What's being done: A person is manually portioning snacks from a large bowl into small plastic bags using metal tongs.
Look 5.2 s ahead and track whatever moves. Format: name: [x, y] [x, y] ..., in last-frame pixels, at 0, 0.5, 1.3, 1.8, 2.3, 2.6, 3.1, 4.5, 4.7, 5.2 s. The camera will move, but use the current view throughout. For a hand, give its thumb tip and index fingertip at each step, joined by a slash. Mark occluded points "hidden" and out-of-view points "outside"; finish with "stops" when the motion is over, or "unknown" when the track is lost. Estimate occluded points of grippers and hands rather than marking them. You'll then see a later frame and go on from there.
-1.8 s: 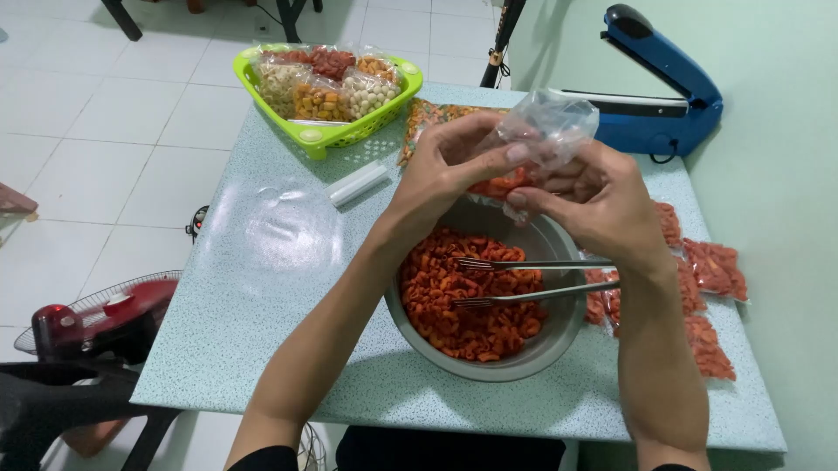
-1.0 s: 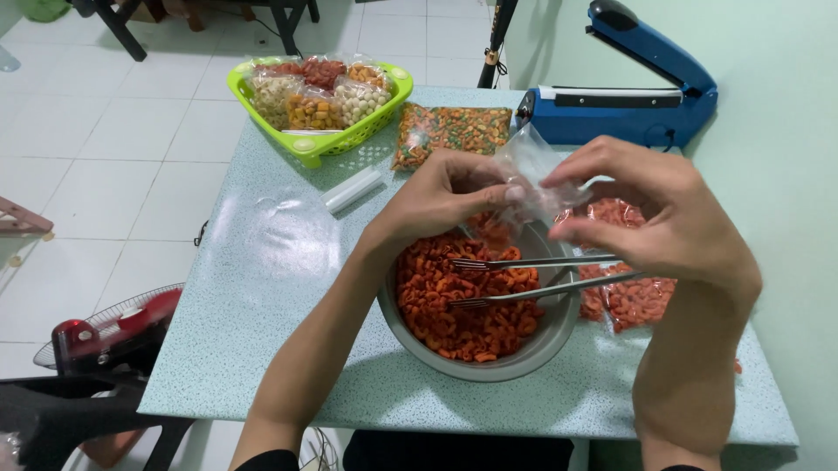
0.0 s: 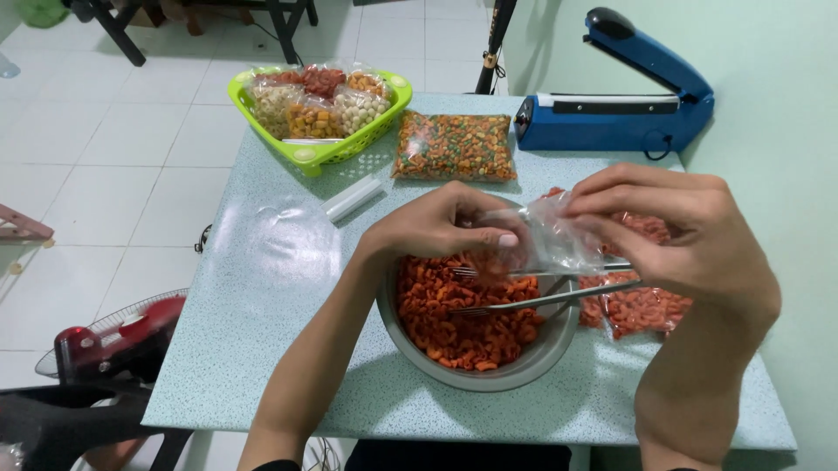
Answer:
small clear plastic bag with red snacks: [530, 239] [527, 244] [524, 256] [528, 249] [505, 252] [474, 202] [465, 184] [468, 186] stops
metal tongs: [560, 285] [560, 285] [560, 285] [560, 285] [560, 285] [560, 285] [554, 265] [547, 255] [553, 257] [563, 249]
left hand: [516, 245]/[531, 245] [506, 275]/[534, 257] [501, 288]/[530, 269] [498, 277]/[528, 260] [488, 289]/[499, 272] [468, 240]/[476, 225] [464, 223]/[469, 201] [467, 228]/[469, 208] stops
right hand: [578, 229]/[568, 217] [567, 266]/[547, 212] [583, 282]/[548, 235] [557, 257]/[534, 236] [529, 269]/[495, 223] [566, 283]/[550, 215] [532, 294]/[526, 267] [494, 285]/[499, 258] [498, 295]/[513, 272] [514, 285]/[517, 266]

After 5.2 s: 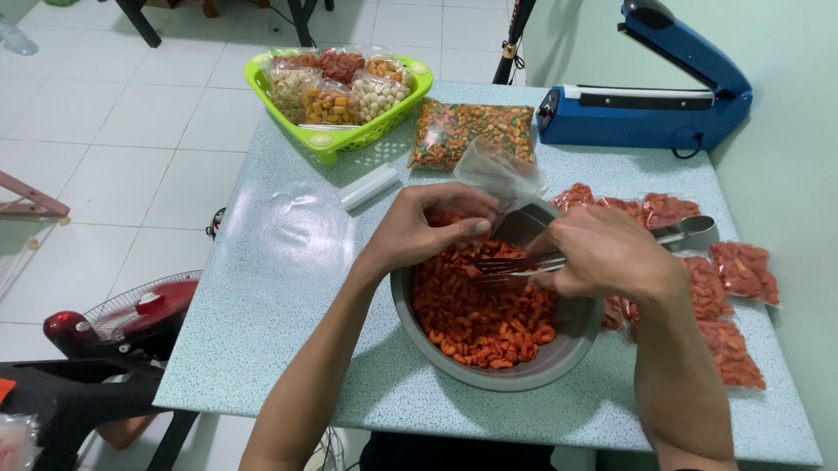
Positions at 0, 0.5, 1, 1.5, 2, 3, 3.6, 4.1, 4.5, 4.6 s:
small clear plastic bag with red snacks: [494, 186] [487, 181] [506, 210] [498, 207] [483, 184] [473, 171] [496, 205] [487, 202] [479, 185] [456, 168]
metal tongs: [589, 249] [646, 249] [701, 221] [661, 213] [680, 221] [606, 238] [663, 205] [628, 198] [646, 184] [651, 222]
left hand: [493, 223]/[500, 203] [485, 213]/[498, 204] [493, 239]/[504, 224] [493, 242]/[508, 218] [482, 216]/[494, 200] [479, 205]/[489, 192] [492, 237]/[505, 218] [488, 231]/[499, 211] [477, 217]/[487, 203] [465, 199]/[476, 181]
right hand: [535, 284]/[538, 264] [587, 273]/[578, 238] [669, 257]/[665, 187] [606, 244]/[613, 180] [643, 261]/[647, 183] [542, 277]/[537, 248] [640, 234]/[641, 168] [585, 215]/[596, 169] [619, 210]/[636, 148] [619, 261]/[622, 187]

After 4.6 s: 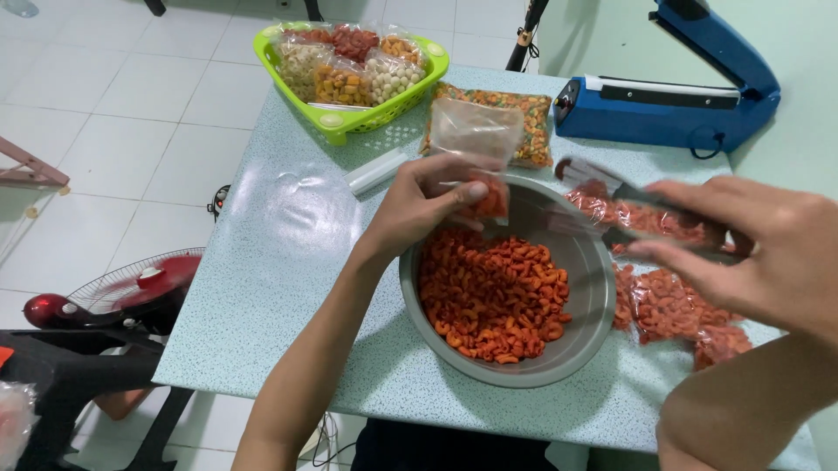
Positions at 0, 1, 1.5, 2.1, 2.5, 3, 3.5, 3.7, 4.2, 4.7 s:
small clear plastic bag with red snacks: [477, 157] [496, 195] [539, 220] [527, 166] [534, 175] [534, 193] [531, 174] stops
metal tongs: [681, 225] [581, 276] stops
left hand: [484, 190]/[496, 172] [502, 248]/[518, 189] [500, 271]/[526, 170] [499, 223]/[506, 195] [500, 211]/[506, 186] [501, 213]/[508, 195] [499, 198]/[505, 158] [494, 196]/[500, 177] [496, 191]/[503, 172] [495, 199]/[501, 181]
right hand: [639, 263]/[647, 185] [529, 197]/[531, 193] [570, 207]/[569, 197] [515, 243]/[515, 175] [509, 226]/[505, 203] [511, 236]/[515, 221] [500, 217]/[505, 201] [504, 223]/[508, 197] [501, 215]/[507, 203] [508, 205]/[518, 190]

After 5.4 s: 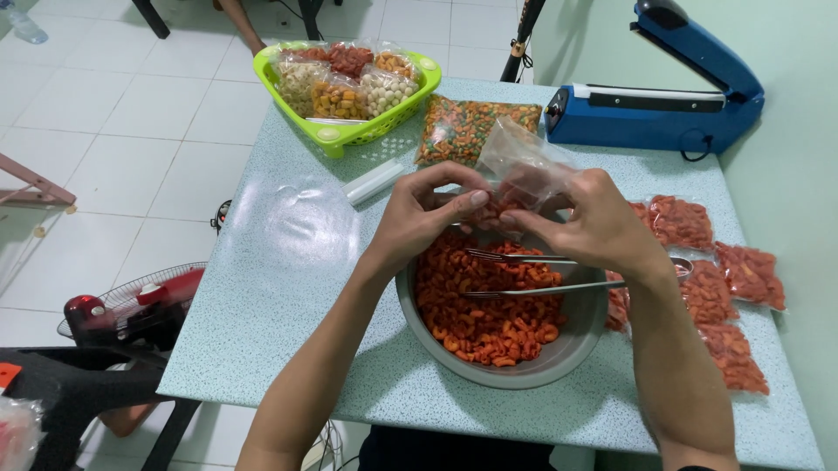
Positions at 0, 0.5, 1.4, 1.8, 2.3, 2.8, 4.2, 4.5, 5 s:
small clear plastic bag with red snacks: [519, 174] [505, 169] [509, 224] [521, 228] [518, 240] [522, 246] [516, 237] [516, 239] [518, 246]
left hand: [483, 194]/[489, 182] [488, 212]/[487, 189] [502, 244]/[511, 233] [507, 257]/[521, 237] [504, 251]/[519, 245] [501, 280]/[522, 233] [506, 263]/[518, 230] [509, 266]/[518, 237] [505, 256]/[521, 235]
right hand: [506, 218]/[496, 189] [504, 230]/[496, 191] [537, 216]/[529, 205] [555, 206]/[554, 209] [541, 272]/[514, 218] [564, 242]/[539, 241] [533, 247]/[543, 242] [537, 235]/[538, 239] [535, 258]/[553, 240]

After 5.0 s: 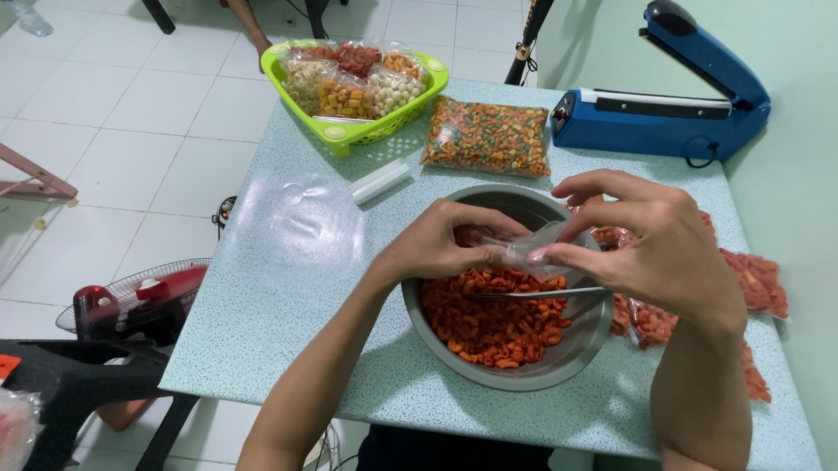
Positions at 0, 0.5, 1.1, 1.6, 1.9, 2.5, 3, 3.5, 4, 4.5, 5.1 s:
left hand: [513, 258]/[529, 238] [516, 256]/[524, 239] [512, 250]/[527, 244] [513, 251]/[527, 248] [514, 254]/[529, 243] [519, 255]/[535, 251] [518, 259]/[535, 254] [518, 261]/[535, 256] [515, 246]/[532, 241] stops
right hand: [543, 261]/[562, 243] [557, 228]/[560, 210] [545, 255]/[534, 237] [547, 246]/[540, 240] [546, 262]/[529, 228] [546, 230]/[537, 193] [547, 242]/[542, 228] [555, 238]/[545, 242] [564, 243]/[544, 204] [556, 247]/[538, 217] [562, 249]/[542, 204]

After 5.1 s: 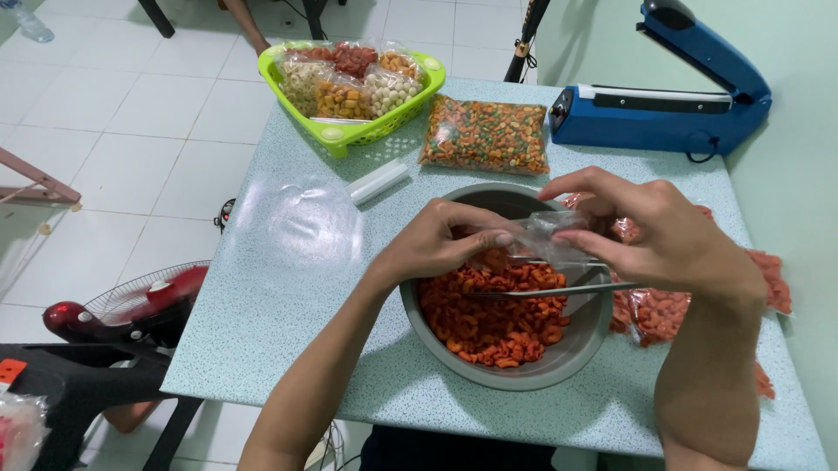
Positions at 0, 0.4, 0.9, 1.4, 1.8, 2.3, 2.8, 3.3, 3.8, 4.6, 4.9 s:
small clear plastic bag with red snacks: [537, 241] [537, 238] [542, 236] [543, 238] [541, 247] [548, 254] [570, 233] [563, 234] [534, 251] [525, 258] [522, 291]
left hand: [511, 241]/[529, 237] [513, 241]/[530, 237] [513, 238]/[527, 239] [514, 241]/[531, 238] [513, 247]/[530, 230] [517, 264]/[540, 199] [611, 242]/[568, 220] [559, 202]/[533, 218] [517, 205]/[515, 217] [508, 222]/[517, 221] [522, 264]/[534, 234]
right hand: [559, 248]/[539, 202] [568, 236]/[557, 191] [605, 235]/[581, 161] [574, 247]/[573, 201] [567, 246]/[560, 235] [580, 223]/[574, 223] [589, 210]/[571, 204] [573, 209]/[584, 177] [566, 262]/[579, 246] [545, 293]/[553, 277] [546, 293]/[560, 289]

